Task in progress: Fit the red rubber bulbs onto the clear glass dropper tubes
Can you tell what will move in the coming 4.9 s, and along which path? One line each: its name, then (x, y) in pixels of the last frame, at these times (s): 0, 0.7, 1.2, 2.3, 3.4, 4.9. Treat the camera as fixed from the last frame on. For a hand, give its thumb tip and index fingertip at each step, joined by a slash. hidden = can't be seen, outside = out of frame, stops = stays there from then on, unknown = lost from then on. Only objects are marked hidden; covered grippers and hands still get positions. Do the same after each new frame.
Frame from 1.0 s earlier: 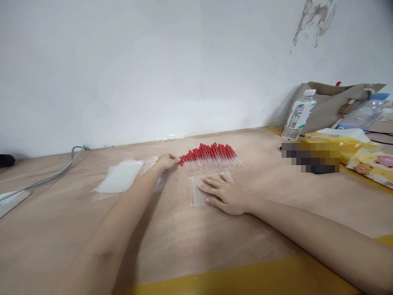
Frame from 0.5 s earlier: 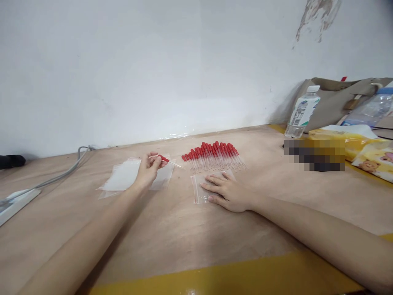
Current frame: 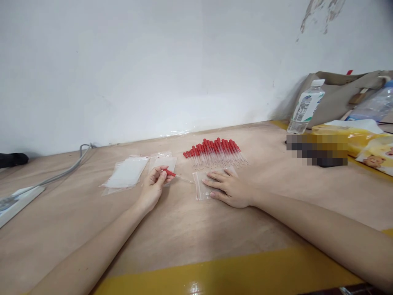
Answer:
clear zip bag: (216, 184) (213, 182) (210, 184) (204, 187) stops
glass dropper with red bulb: (178, 176) (192, 182) (195, 185) (202, 186) stops
glass dropper with red bulb: hidden hidden hidden hidden (189, 161) (190, 190)
left hand: (168, 171)/(168, 168) (182, 180)/(180, 176) (183, 186)/(184, 184) (189, 184)/(186, 185) (186, 144)/(185, 145) (183, 190)/(177, 188)
right hand: (212, 195)/(203, 182) (209, 192)/(202, 177) (207, 195)/(200, 181) (218, 194)/(210, 178) (217, 195)/(211, 182) (217, 195)/(211, 183)

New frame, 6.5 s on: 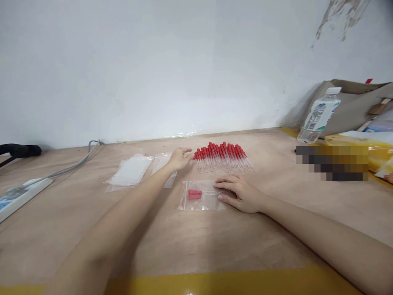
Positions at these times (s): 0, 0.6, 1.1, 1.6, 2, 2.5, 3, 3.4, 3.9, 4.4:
glass dropper with red bulb: (196, 163) (189, 152) (163, 180) (169, 180) (179, 185) (191, 187) (203, 190) stops
glass dropper with red bulb: hidden hidden hidden hidden hidden hidden hidden hidden (196, 162) (186, 159)
left hand: (194, 155)/(193, 152) (184, 137)/(183, 144) (150, 171)/(149, 174) (158, 174)/(155, 176) (171, 182)/(166, 182) (184, 188)/(180, 184) (188, 196)/(185, 188) (187, 202)/(185, 187) (192, 159)/(189, 160) (178, 141)/(179, 139)

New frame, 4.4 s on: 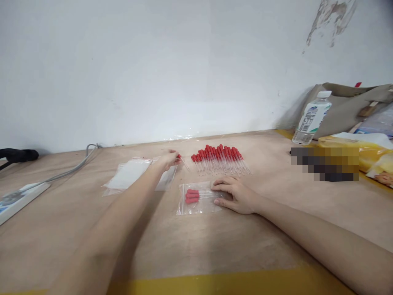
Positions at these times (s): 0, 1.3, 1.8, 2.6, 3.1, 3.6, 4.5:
clear zip bag: (200, 198) (200, 199) (199, 195) (199, 197) (194, 197) stops
glass dropper with red bulb: (184, 162) (181, 204) (181, 204) (194, 203) stops
glass dropper with red bulb: hidden hidden hidden hidden hidden (196, 165) (158, 176)
left hand: (176, 144)/(176, 143) (170, 202)/(167, 199) (171, 206)/(167, 205) (186, 202)/(182, 204) (179, 198)/(173, 201) (187, 165)/(185, 166) (149, 166)/(147, 165)

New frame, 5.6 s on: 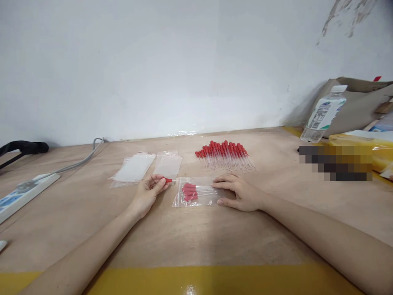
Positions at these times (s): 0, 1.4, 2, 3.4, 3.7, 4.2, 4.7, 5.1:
clear zip bag: (196, 192) (199, 189) (201, 190) (201, 192) (200, 192) (201, 205) (191, 209) (187, 186)
glass dropper with red bulb: (176, 182) (198, 183) (199, 182) (202, 185) (202, 185) hidden hidden hidden
left hand: (168, 179)/(164, 178) (182, 183)/(177, 174) (188, 193)/(186, 176) (187, 189)/(183, 179) (178, 186)/(179, 178) (195, 206)/(205, 199) (195, 223)/(206, 201) (200, 198)/(200, 179)
right hand: (220, 204)/(211, 187) (222, 203)/(212, 183) (221, 201)/(213, 185) (221, 194)/(216, 189) (221, 193)/(216, 186) (220, 195)/(210, 191) (221, 191)/(215, 184) (222, 191)/(216, 185)

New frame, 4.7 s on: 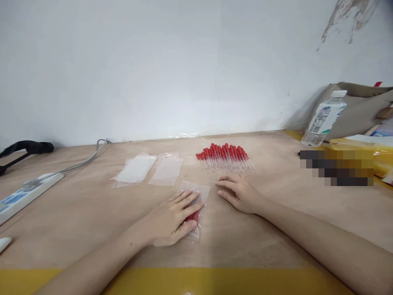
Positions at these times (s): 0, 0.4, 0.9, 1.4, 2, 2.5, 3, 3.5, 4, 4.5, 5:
clear zip bag: (190, 210) (188, 188) (181, 165) stops
clear zip bag: hidden hidden (152, 164) (151, 166) (211, 201) (218, 208) (209, 200) (209, 201) (209, 198) (211, 198) (214, 196)
glass dropper with red bulb: hidden hidden hidden hidden hidden hidden hidden (223, 144) (240, 179) (225, 194) (219, 195)
left hand: (195, 224)/(206, 203) (200, 200)/(201, 180) (170, 159)/(170, 156) (150, 164)/(152, 171) (197, 188)/(199, 176) (191, 188)/(196, 181) (201, 203)/(206, 192) (204, 210)/(212, 196) (205, 208)/(212, 195) (204, 206)/(210, 183) (209, 203)/(215, 184)
right hand: (221, 193)/(215, 186) (222, 193)/(216, 188) (221, 194)/(216, 189) (222, 193)/(216, 189) (227, 183)/(222, 179) (223, 190)/(218, 188) (213, 143)/(215, 143) (222, 130)/(221, 133) (252, 163)/(250, 169) (236, 197)/(235, 193) (232, 194)/(231, 191)

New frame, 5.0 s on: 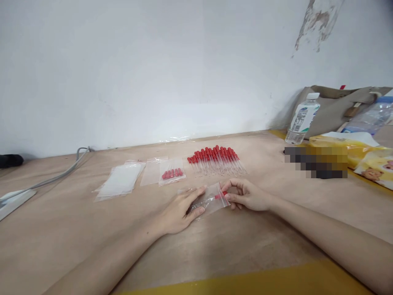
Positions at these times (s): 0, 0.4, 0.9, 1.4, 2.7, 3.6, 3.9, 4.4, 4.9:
clear zip bag: (208, 202) (206, 196) (207, 192) (207, 193) (206, 193) (205, 196) (203, 196) (206, 194) (207, 194)
glass dropper with red bulb: hidden hidden hidden (223, 153) (217, 188) (210, 193) (208, 194) stops
left hand: (203, 209)/(208, 188) (197, 208)/(203, 199) (191, 203)/(201, 195) (191, 204)/(201, 196) (193, 206)/(199, 192) stops
right hand: (225, 197)/(224, 194) (223, 198)/(223, 206) (223, 149)/(223, 149) (219, 141)/(220, 140) (226, 188)/(226, 186) (218, 188)/(215, 191) (215, 198)/(216, 198) (223, 189)/(224, 183) (220, 154)/(220, 155)

